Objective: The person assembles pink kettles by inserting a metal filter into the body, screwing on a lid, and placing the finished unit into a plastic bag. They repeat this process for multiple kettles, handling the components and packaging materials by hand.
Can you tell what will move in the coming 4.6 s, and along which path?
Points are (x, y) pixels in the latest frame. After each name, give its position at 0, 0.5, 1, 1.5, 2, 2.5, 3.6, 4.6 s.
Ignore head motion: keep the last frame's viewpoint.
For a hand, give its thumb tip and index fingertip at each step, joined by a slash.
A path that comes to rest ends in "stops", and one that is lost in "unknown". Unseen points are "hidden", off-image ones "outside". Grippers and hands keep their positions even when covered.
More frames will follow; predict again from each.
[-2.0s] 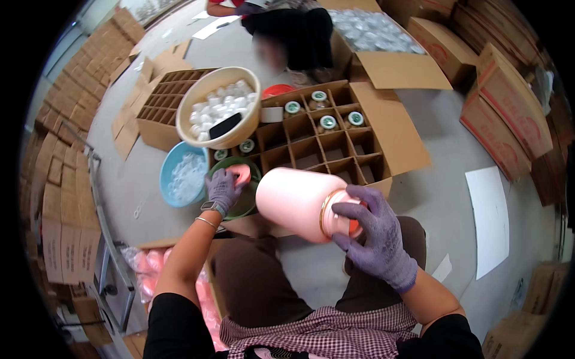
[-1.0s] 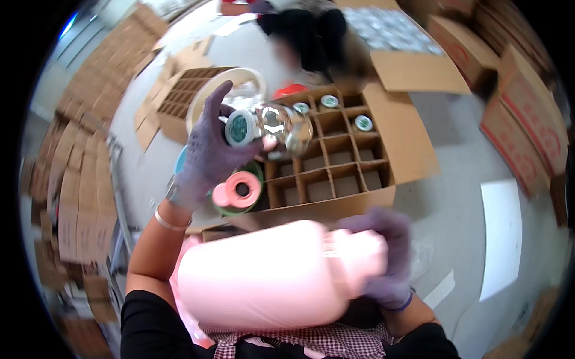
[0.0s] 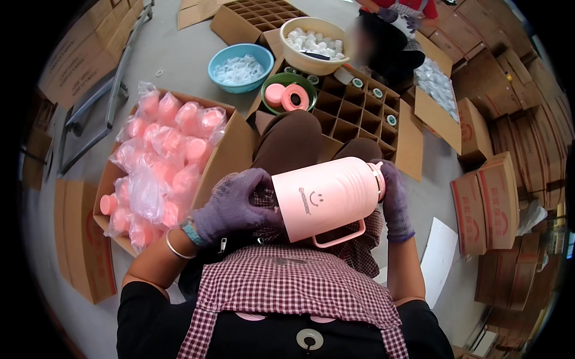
pink kettle body: (327, 198) (275, 160) (240, 185) (215, 142) (190, 137) (218, 123) (334, 184) (325, 174)
silvery glass liner: (266, 201) (460, 209) (416, 224) (240, 126) (207, 110) (240, 90) hidden (358, 137)
pink screw-on base with black center: (296, 99) (296, 99) (296, 99) (296, 99) (296, 99) (296, 99) (296, 99) (323, 72)
left hand: (275, 217)/(268, 187) (261, 157)/(273, 141) (248, 154)/(270, 150) (173, 127)/(206, 135) (168, 132)/(178, 125) (186, 115)/(201, 112) (332, 179)/(340, 163) (338, 71)/(339, 74)
right hand: (382, 170)/(374, 163) (344, 210)/(408, 134) (334, 236)/(380, 167) (268, 167)/(275, 108) (299, 44)/(296, 43) (282, 36)/(287, 31) (361, 140)/(360, 118) (359, 82)/(370, 61)

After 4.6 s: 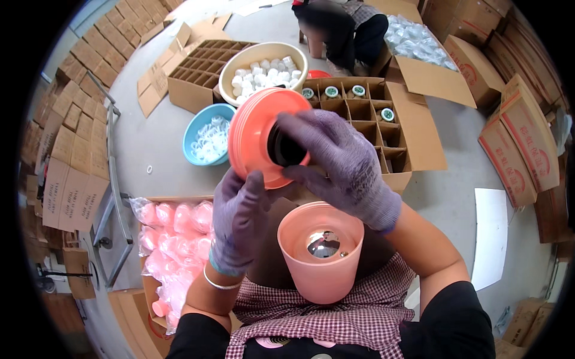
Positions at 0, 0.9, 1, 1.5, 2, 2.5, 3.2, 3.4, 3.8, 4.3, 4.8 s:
pink kettle body: (322, 258) (322, 258) (322, 258) (319, 267) (323, 268) (324, 272) (324, 272) (326, 272) (380, 236) (344, 250) (346, 259)
pink screw-on base with black center: (270, 137) (309, 131) (299, 147) (311, 225) (323, 222) (321, 220) (320, 224) (325, 227) (347, 205) (355, 193) (348, 221)
left hand: (260, 170)/(275, 153) (315, 209)/(314, 167) (299, 220)/(298, 178) (294, 254)/(312, 233) (305, 252)/(315, 218) (315, 200)/(321, 177) (271, 244)/(298, 242) (275, 251)/(300, 251) (355, 268)/(342, 249) (331, 178)/(331, 173) (348, 268)/(327, 238)
right hand: (299, 161)/(295, 122) (312, 169)/(321, 121) (330, 169)/(323, 135) (348, 244)/(328, 229) (337, 207)/(315, 216) (354, 273)/(336, 247) (356, 253)/(331, 237) (354, 249)/(335, 242) (357, 204)/(348, 202) (331, 302)/(304, 285) (313, 297)/(288, 254)

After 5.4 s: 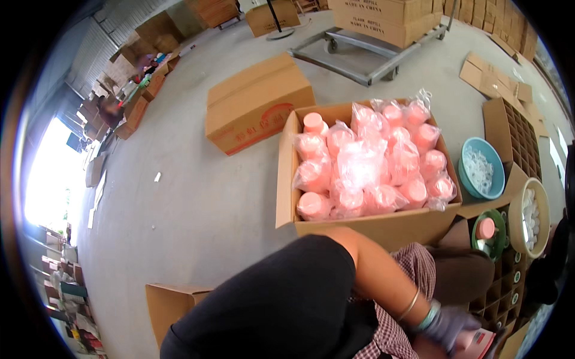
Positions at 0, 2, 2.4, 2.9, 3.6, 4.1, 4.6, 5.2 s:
pink kettle body: (458, 346) (449, 314) (451, 326) (437, 314) (423, 324) (428, 335) (398, 307) (428, 234)
pink screw-on base with black center: (487, 346) (490, 311) (473, 329) (473, 302) (458, 336) (464, 348) (416, 263) hidden
pink cup lid: (485, 229) (485, 229) (485, 229) (485, 229) (485, 229) (485, 229) (485, 229) (490, 243)
green-handled pliers: (489, 242) (489, 242) (489, 242) (486, 242) (497, 354) (483, 352) (492, 245) (490, 229)
left hand: (450, 353)/(466, 332) (458, 304)/(473, 293) (455, 327)/(479, 290) (455, 290)/(465, 268) (455, 313)/(467, 308) (454, 333)/(462, 311) (417, 258)/(416, 262) (438, 232)/(442, 242)
right hand: (504, 327)/(488, 319) (466, 346)/(498, 280) (470, 320)/(473, 305) (486, 244)/(492, 239) (488, 353)/(498, 337) (476, 351)/(483, 348) (489, 244)/(491, 247) (488, 239)/(498, 238)

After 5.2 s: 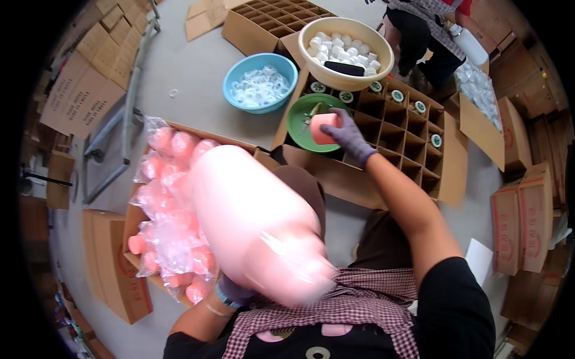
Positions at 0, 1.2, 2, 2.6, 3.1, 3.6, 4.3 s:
pink kettle body: (254, 223) (286, 184) (367, 270) (354, 266) stops
pink cup lid: (324, 128) (398, 246) (381, 206) (370, 206) stops
clear plastic bag: (173, 244) (173, 244) (171, 238) (157, 80) (280, 86) (349, 110) (343, 131)
left hand: (239, 238)/(254, 236) (258, 249)/(277, 231) (207, 259)/(151, 244) (85, 125)/(99, 87) (213, 71)/(210, 53) (312, 117)/(320, 101) (311, 155)/(324, 147)
right hand: (318, 128)/(328, 110) (361, 273)/(418, 220) (399, 229)/(391, 213) (380, 128)/(383, 83) (354, 84)/(333, 76) (334, 127)/(337, 105) (375, 155)/(375, 146)

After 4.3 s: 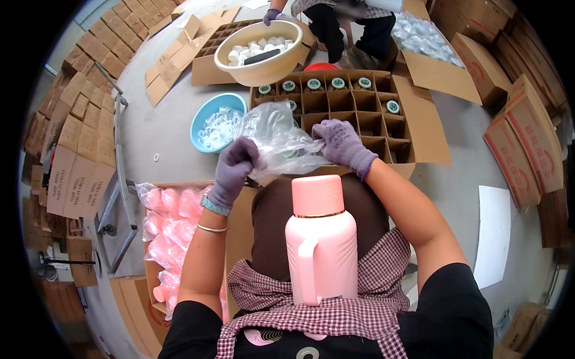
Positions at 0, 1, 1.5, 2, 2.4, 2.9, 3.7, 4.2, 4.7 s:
pink kettle body: (322, 256) (318, 263) (305, 255) (204, 283) (133, 272) (174, 274) (166, 275) (166, 275) hidden
pink cup lid: (317, 196) (317, 202) (333, 206) (157, 265) (118, 268) (167, 272) (162, 273) (162, 273) hidden
clear plastic bag: (279, 139) (313, 266) (314, 272) (192, 293) (126, 272) (171, 275) (163, 274) (163, 274) hidden
pink kettle body: (167, 295) (167, 295) (167, 295) (167, 295) (167, 295) (167, 295) (162, 297) (132, 311) (153, 285)
pink cup lid: (160, 293) (160, 293) (160, 293) (160, 293) (160, 293) (160, 293) (147, 300) (216, 272) (314, 184)
left hand: (251, 171)/(255, 160) (275, 322)/(279, 321) (278, 232)/(270, 214) (190, 302)/(191, 287) (146, 277)/(139, 280) (186, 277)/(186, 281) (159, 299)/(142, 301) (219, 308)/(165, 271) (137, 286)/(140, 295)
right hand: (318, 148)/(317, 139) (355, 324)/(349, 317) (316, 345)/(309, 335) (322, 294)/(313, 286) (305, 285)/(299, 279) (293, 282)/(292, 280) (296, 276)/(299, 276) (223, 315)/(209, 249) (279, 227)/(299, 162)

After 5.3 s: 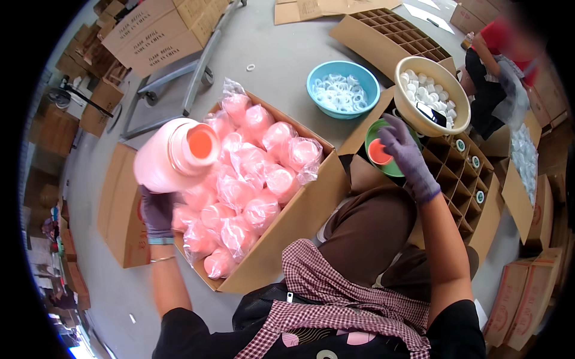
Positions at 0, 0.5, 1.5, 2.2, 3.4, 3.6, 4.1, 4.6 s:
pink kettle body: (175, 157) (396, 244) (373, 288) (314, 253) (336, 296) stops
small knife with pale handle: (402, 140) (402, 140) (402, 140) (386, 140) (422, 319) (422, 318) (426, 315) (425, 309)
left hand: (147, 182)/(160, 168) (328, 212)/(327, 182) (347, 298)/(346, 205) (315, 205)/(305, 202) (343, 307)/(346, 232) (347, 311)/(350, 238) (337, 299)/(352, 242) (340, 296)/(355, 236)
right hand: (381, 139)/(390, 121) (395, 324)/(483, 285) (406, 307)/(401, 306) (391, 137)/(388, 130) (421, 329)/(422, 314) (421, 328)/(426, 313) (424, 323)/(431, 311) (426, 317)/(431, 307)

